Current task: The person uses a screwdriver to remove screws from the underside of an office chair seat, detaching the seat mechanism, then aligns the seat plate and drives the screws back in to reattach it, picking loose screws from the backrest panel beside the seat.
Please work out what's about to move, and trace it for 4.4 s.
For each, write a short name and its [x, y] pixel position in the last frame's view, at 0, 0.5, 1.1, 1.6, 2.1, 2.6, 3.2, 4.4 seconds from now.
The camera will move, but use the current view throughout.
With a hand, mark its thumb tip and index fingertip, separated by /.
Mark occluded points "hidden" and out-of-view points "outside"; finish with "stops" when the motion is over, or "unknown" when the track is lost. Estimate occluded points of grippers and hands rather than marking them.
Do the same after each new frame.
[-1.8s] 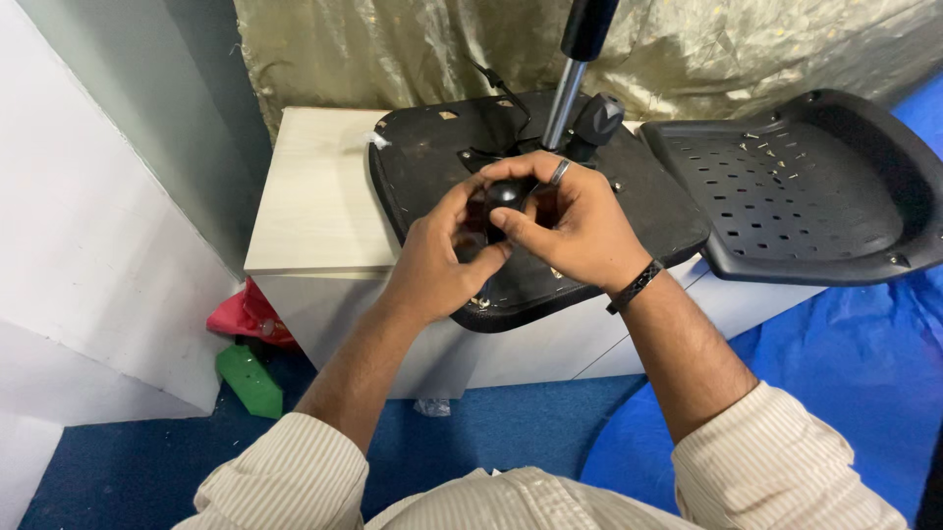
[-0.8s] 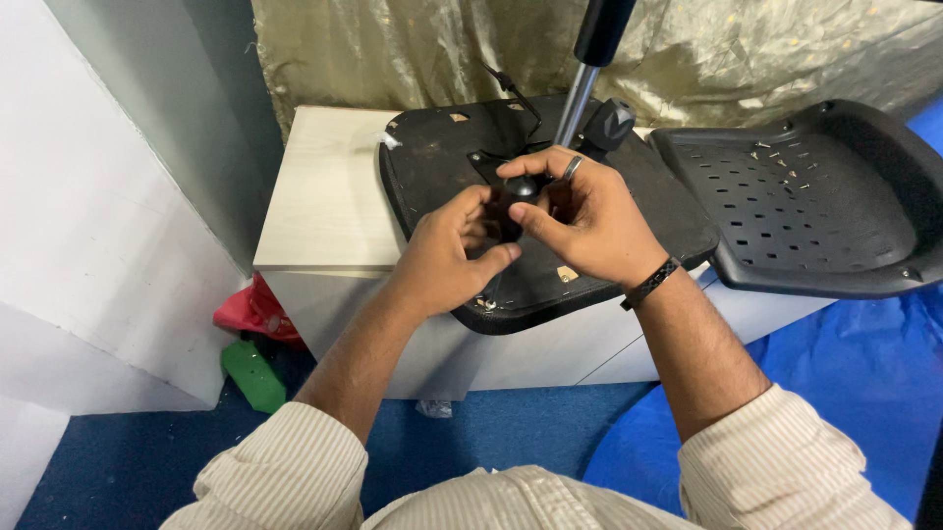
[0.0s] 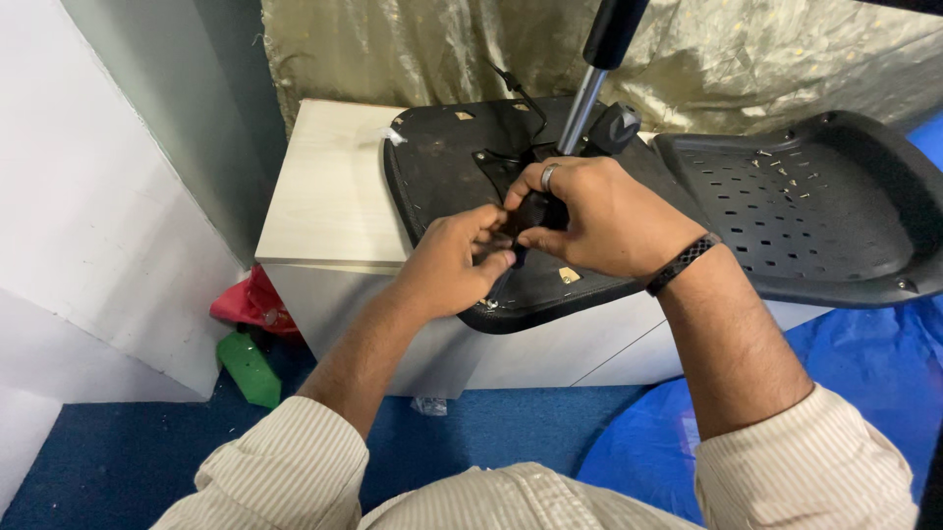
black-handled screwdriver: [526, 228] [528, 243] [538, 238] [534, 232] [537, 234] [543, 242] [511, 244] [524, 240]
left hand: [510, 258]/[515, 229] [462, 276]/[430, 281] [463, 280]/[478, 302] [468, 280]/[484, 301] [468, 284]/[483, 302] [486, 317]/[484, 306] [499, 326]/[484, 305] [538, 257]/[519, 230]
right hand: [523, 241]/[511, 199] [525, 237]/[532, 199] [526, 198]/[568, 206] [541, 228]/[548, 211] [539, 233]/[541, 191] [554, 230]/[558, 206] [533, 243]/[502, 226] [517, 218]/[554, 210]

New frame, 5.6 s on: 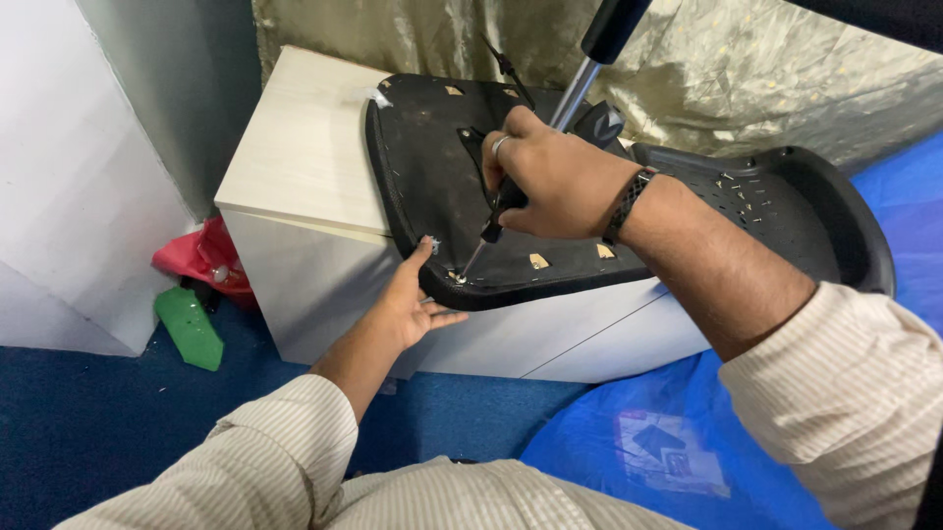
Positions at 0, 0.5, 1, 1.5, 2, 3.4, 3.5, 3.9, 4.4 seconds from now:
black-handled screwdriver: [498, 221] [511, 228] [501, 227] [496, 234] [502, 216] [507, 237] [512, 234] [503, 227] [509, 217]
small silver screw: [460, 278] [459, 278] [468, 275] [461, 274] [466, 290] [462, 285] [465, 285] [466, 284] [481, 281]
left hand: [426, 237]/[438, 262] [427, 232]/[432, 257] [434, 234]/[440, 259] [429, 230]/[445, 253] [519, 245]/[499, 222] [431, 251]/[438, 276] [439, 256]/[425, 268] [499, 255]/[492, 249] [495, 250]/[489, 257]
right hand: [506, 223]/[500, 184] [518, 229]/[522, 206] [529, 219]/[501, 219] [494, 210]/[517, 197] [522, 236]/[496, 185] [519, 235]/[532, 212] [522, 235]/[522, 192] [493, 183]/[493, 178] [512, 187]/[539, 175]

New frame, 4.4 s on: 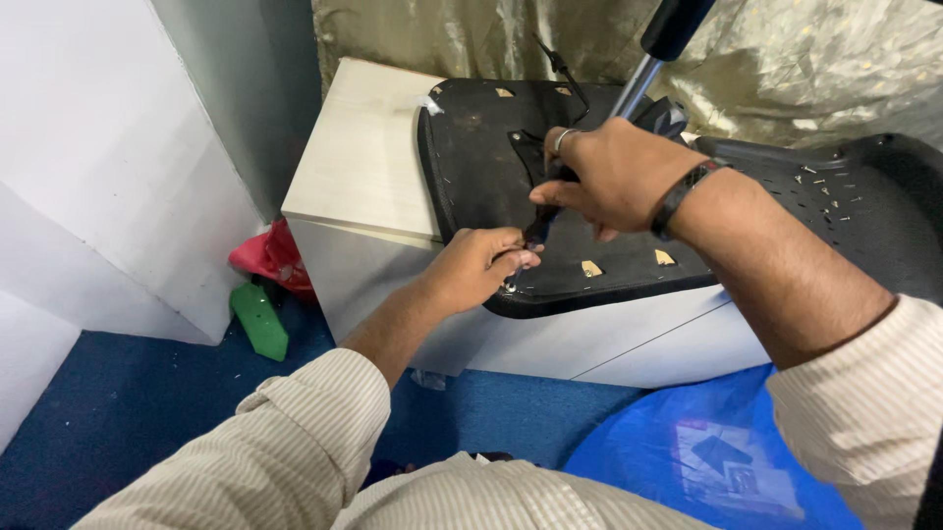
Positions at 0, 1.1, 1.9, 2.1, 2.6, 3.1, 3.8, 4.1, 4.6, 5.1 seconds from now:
black-handled screwdriver: [541, 224] [536, 231] [532, 248] [529, 245] [521, 252] [512, 258] [525, 242] [513, 252] [516, 253] [510, 244]
small silver screw: [510, 289] [509, 283] [492, 294] [484, 298] [478, 300] [481, 302] [481, 292] hidden hidden hidden
left hand: [526, 257]/[520, 263] [476, 268]/[430, 241] [464, 256]/[490, 273] [464, 270]/[484, 281] [478, 308]/[484, 285] [487, 314]/[486, 286] [492, 305]/[431, 256] [500, 296]/[493, 284] [503, 296]/[494, 283] [500, 285]/[492, 271]
right hand: [543, 194]/[572, 181] [536, 224]/[533, 189] [536, 233]/[561, 211] [563, 236]/[521, 216] [506, 243]/[536, 219] [531, 250]/[530, 254] [540, 236]/[539, 206] [542, 248]/[510, 241] [523, 250]/[534, 231] [542, 252]/[508, 224]

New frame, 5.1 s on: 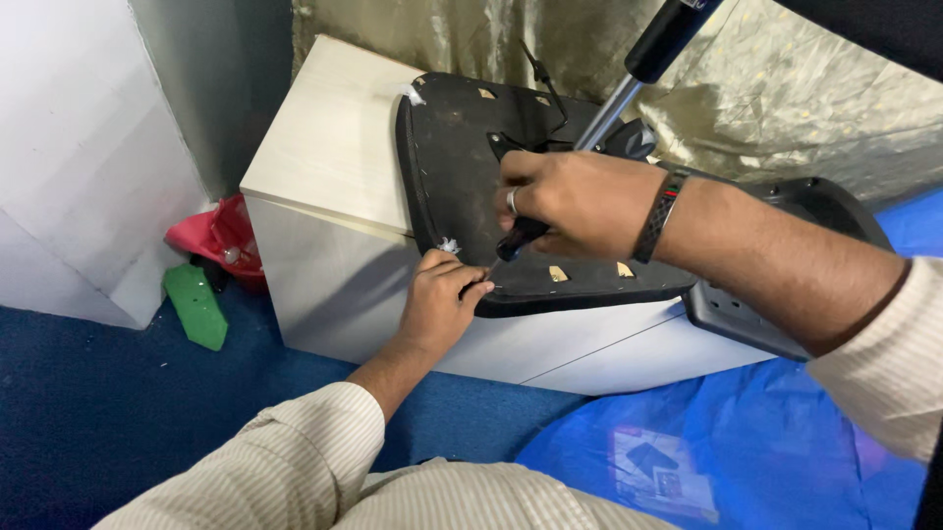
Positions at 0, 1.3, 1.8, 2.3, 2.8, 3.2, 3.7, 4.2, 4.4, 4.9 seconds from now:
black-handled screwdriver: [513, 244] [522, 223] [545, 224] [516, 237] [555, 261] [591, 331] [575, 359] [591, 405] [620, 370] [733, 310]
small silver screw: hidden hidden [515, 288] [470, 285] [466, 275] stops
left hand: [491, 284]/[484, 270] [520, 256]/[502, 263] [532, 261]/[525, 259] [462, 265]/[460, 271] [474, 289]/[434, 239] [466, 289]/[456, 282] [459, 301]/[459, 293] [466, 274]/[464, 272] [513, 271]/[514, 274] [645, 275]/[637, 276]
right hand: [544, 255]/[512, 225] [555, 216]/[508, 186] [543, 199]/[574, 172] [535, 241]/[515, 222] [570, 251]/[596, 247] [618, 332]/[627, 361] [586, 383]/[601, 374] [606, 415]/[616, 421] [642, 379]/[634, 391] [708, 312]/[713, 336]

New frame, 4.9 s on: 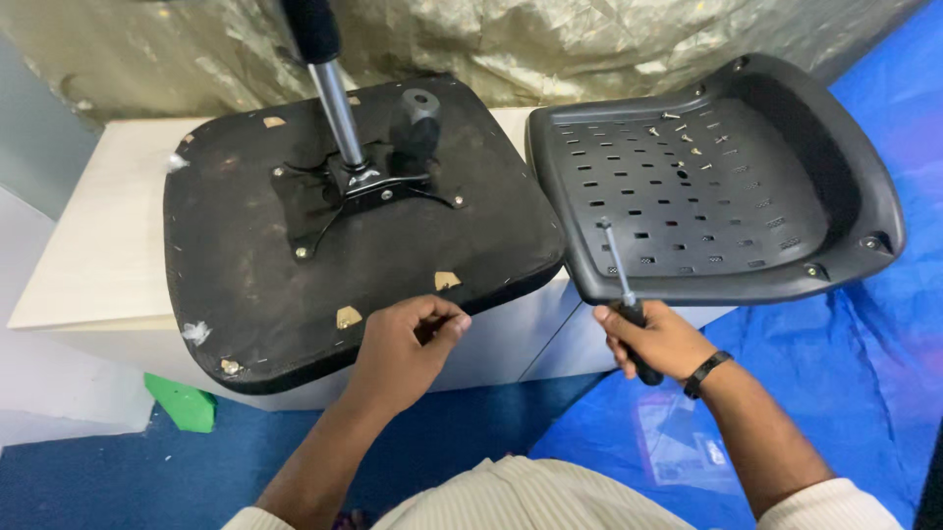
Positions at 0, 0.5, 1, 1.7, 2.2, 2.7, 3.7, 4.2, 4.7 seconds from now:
black-handled screwdriver: [631, 306] [727, 181] [655, 184] [662, 191] [572, 216] [450, 282] [478, 271] [482, 281] [489, 279]
small silver screw: hidden hidden hidden hidden [557, 236] [446, 311] [439, 320] [444, 308] [444, 301]
left hand: [469, 322]/[466, 321] [531, 308]/[527, 304] [523, 308]/[520, 306] [470, 329]/[465, 326] [439, 339]/[432, 322] [454, 338]/[435, 297] [448, 326]/[434, 313] [444, 332]/[434, 311] [447, 309]/[442, 301]
right hand: [602, 317]/[617, 343] [697, 189]/[699, 195] [643, 194]/[667, 193] [650, 208]/[664, 218] [574, 239]/[571, 234] [452, 301]/[460, 308] [494, 294]/[481, 277] stops

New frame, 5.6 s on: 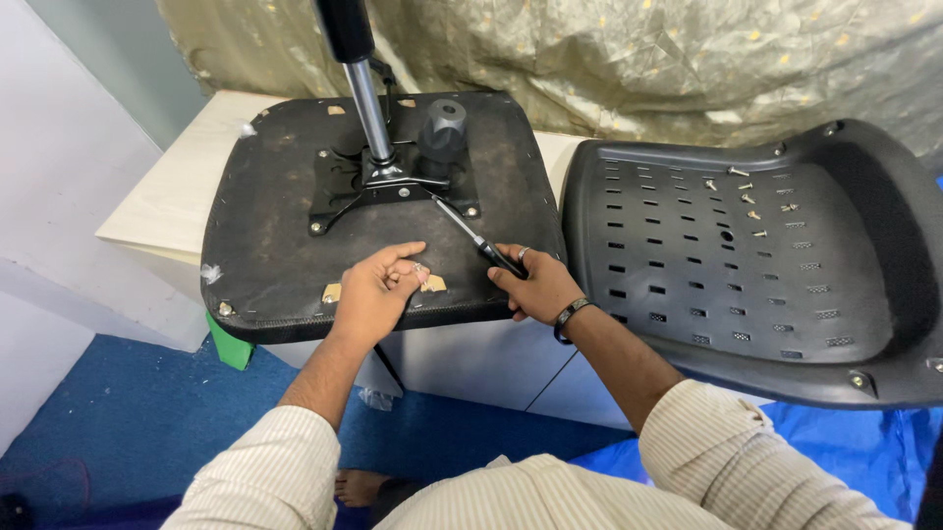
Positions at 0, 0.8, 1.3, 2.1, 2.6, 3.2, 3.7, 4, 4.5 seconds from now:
black-handled screwdriver: [491, 253] [482, 247] [464, 197] [431, 198] [441, 202] [422, 195] [437, 203] stops
left hand: [424, 273]/[425, 254] [436, 287]/[434, 265] [435, 287]/[430, 270] [435, 283]/[432, 272] [437, 234]/[420, 209] [430, 221]/[420, 174] [445, 233]/[403, 168] [438, 230]/[402, 165] [439, 232]/[414, 171]
right hand: [491, 271]/[493, 249] [494, 264]/[497, 229] [453, 170]/[481, 99] [418, 178]/[433, 106] [397, 192]/[445, 141] [413, 182]/[418, 130] [413, 186]/[446, 156] [420, 189]/[419, 135] [422, 191]/[443, 166]

